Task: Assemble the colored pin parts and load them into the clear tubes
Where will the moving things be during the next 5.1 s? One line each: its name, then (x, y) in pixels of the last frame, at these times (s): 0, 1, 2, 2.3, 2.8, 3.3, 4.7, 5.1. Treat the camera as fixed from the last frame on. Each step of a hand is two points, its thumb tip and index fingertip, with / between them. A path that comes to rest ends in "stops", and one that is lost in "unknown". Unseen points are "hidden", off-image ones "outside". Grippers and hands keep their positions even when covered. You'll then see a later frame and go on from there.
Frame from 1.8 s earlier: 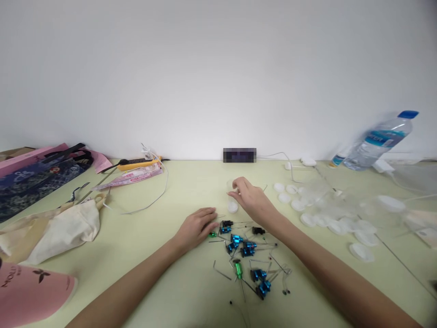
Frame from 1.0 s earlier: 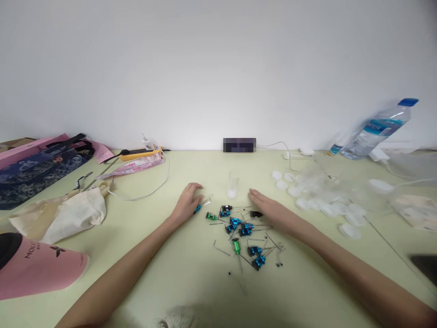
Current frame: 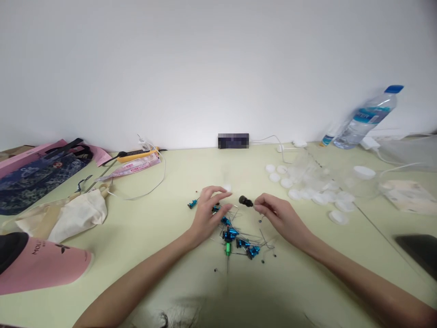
black pin body with metal rod: (248, 202) (246, 210) (247, 212) (248, 214) (248, 214) (249, 215) (237, 197) (235, 195)
black thumb screw: (242, 200) (253, 210) (255, 212) (256, 213) (257, 214) (259, 215) (263, 201) (266, 201)
left hand: (230, 204)/(234, 197) (240, 214)/(244, 215) (242, 221)/(242, 219) (245, 222)/(242, 221) (243, 222)/(242, 220) (247, 221)/(244, 219) (239, 193)/(241, 209) (239, 193)/(245, 195)
right hand: (257, 205)/(260, 215) (254, 207)/(250, 202) (256, 215)/(255, 201) (256, 215)/(256, 210) (257, 216)/(255, 206) (260, 205)/(262, 221) (262, 205)/(264, 205) (265, 200)/(265, 206)

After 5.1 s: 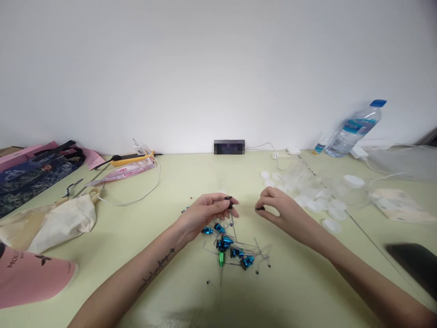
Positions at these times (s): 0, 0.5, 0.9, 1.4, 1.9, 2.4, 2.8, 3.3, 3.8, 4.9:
black pin body with metal rod: (229, 202) (227, 203) (228, 207) (239, 223) (239, 234) (243, 234) (240, 230) hidden hidden (245, 233)
blue pin body with metal rod: hidden hidden hidden hidden hidden hidden (224, 233) (238, 222) (251, 229) (244, 217)
black thumb screw: (260, 209) (272, 222) hidden hidden hidden (274, 223) (274, 223) (274, 223) hidden hidden
left hand: (233, 201)/(239, 203) (232, 205)/(230, 203) (232, 206)/(235, 203) (242, 232)/(242, 222) (226, 243)/(227, 239) (218, 225)/(222, 235) (226, 223)/(228, 226) (229, 208)/(227, 210) (250, 244)/(250, 232) (243, 223)/(238, 217)
right hand: (259, 208)/(259, 214) (280, 219)/(280, 223) (255, 219)/(261, 227) (257, 205)/(262, 221) (253, 212)/(251, 210) (250, 238)/(248, 241) (239, 234)/(231, 230) (239, 225)/(233, 227) (252, 211)/(254, 230) (253, 208)/(249, 212)

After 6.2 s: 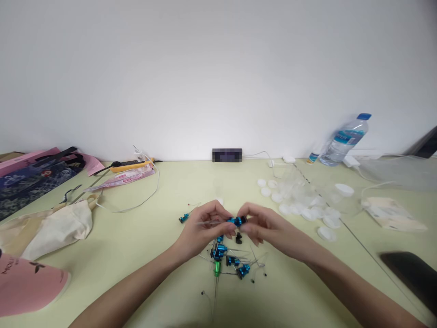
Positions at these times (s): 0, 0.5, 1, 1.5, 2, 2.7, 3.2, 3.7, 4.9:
blue pin body with metal rod: (235, 221) (235, 221) (237, 221) (235, 220) (234, 219) (234, 216) (227, 220) (222, 233) (161, 247)
black thumb screw: (243, 220) (245, 221) (246, 221) (245, 220) (244, 218) (242, 217) (256, 215) (279, 239) (265, 234)
left hand: (237, 227)/(230, 222) (236, 225)/(230, 221) (238, 223)/(231, 220) (235, 221)/(229, 218) (234, 219)/(229, 219) (231, 213)/(228, 219) (227, 212)/(227, 221) (226, 232)/(226, 225) (189, 217)/(186, 216)
right hand: (243, 222)/(242, 226) (242, 230)/(238, 214) (246, 213)/(244, 218) (247, 210)/(244, 225) (241, 216)/(244, 230) (244, 217)/(241, 223) (261, 220)/(253, 223) (281, 237)/(280, 239) (272, 251)/(258, 243)

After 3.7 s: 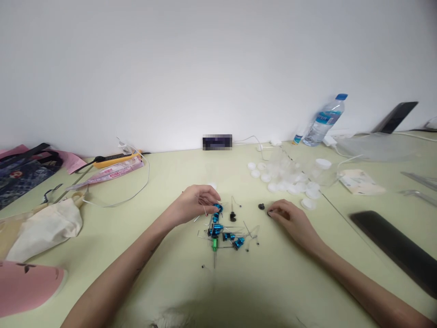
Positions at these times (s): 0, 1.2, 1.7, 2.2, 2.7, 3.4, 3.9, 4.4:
blue pin body with metal rod: hidden (182, 201) (183, 183) (211, 192) (233, 191) (218, 205) stops
blue pin body with metal rod: (218, 208) (159, 230) stops
black thumb screw: (269, 212) (257, 204) stops
black thumb screw: hidden hidden (186, 186) (217, 194) (241, 191) (224, 204) (227, 207) (227, 205)
left hand: (221, 210)/(220, 204) (185, 203)/(182, 203) (184, 179)/(185, 177) (212, 194)/(210, 187) (217, 207)/(213, 203) (214, 214)/(218, 208) stops
right hand: (271, 211)/(270, 213) (264, 221)/(251, 214) (262, 204)/(240, 201) (266, 198)/(246, 192) (237, 185)/(242, 207) (224, 207)/(222, 202) (228, 201)/(230, 218) (224, 214)/(225, 200)

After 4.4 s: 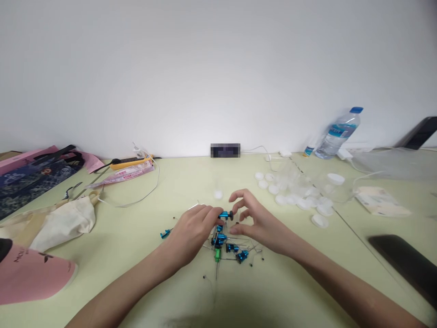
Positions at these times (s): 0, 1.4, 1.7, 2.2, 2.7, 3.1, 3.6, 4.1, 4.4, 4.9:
blue pin body with metal rod: (224, 215) (223, 213) (225, 215) (222, 213) (221, 220) (191, 205) (189, 236) (188, 230) hidden hidden
black thumb screw: (231, 215) (232, 213) (233, 215) (229, 214) (217, 264) (205, 312) (212, 295) (219, 280) (256, 226) (262, 224)
left hand: (218, 223)/(224, 217) (216, 220)/(223, 215) (217, 221)/(224, 216) (214, 218)/(215, 223) (223, 217)/(211, 230) (191, 205)/(194, 210) (189, 238)/(186, 240) (191, 233)/(188, 229) (201, 222)/(201, 221) (206, 232)/(212, 223)
right hand: (228, 224)/(230, 210) (230, 220)/(229, 211) (234, 205)/(236, 225) (229, 213)/(233, 220) (230, 222)/(228, 221) (218, 270)/(216, 269) (213, 291)/(208, 295) (228, 278)/(214, 278) (259, 229)/(256, 234) (262, 224)/(263, 227)

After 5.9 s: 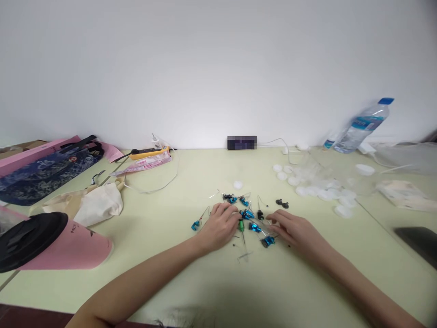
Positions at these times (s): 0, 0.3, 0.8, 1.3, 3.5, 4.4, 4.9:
black pin body with metal rod: (260, 215) (261, 215) hidden hidden (265, 206) stops
black pin body with metal rod: (227, 197) (227, 197) (236, 202) (247, 208) (231, 185) (231, 192) (230, 192)
left hand: (237, 222)/(242, 218) (235, 220)/(241, 216) (248, 197)/(252, 194) (243, 202)/(250, 189) (237, 184)/(232, 183) (240, 191)/(235, 190) (239, 191)/(235, 190)
right hand: (274, 222)/(269, 221) (262, 208)/(262, 214) (266, 197)/(261, 198) (253, 204)/(249, 198) unknown

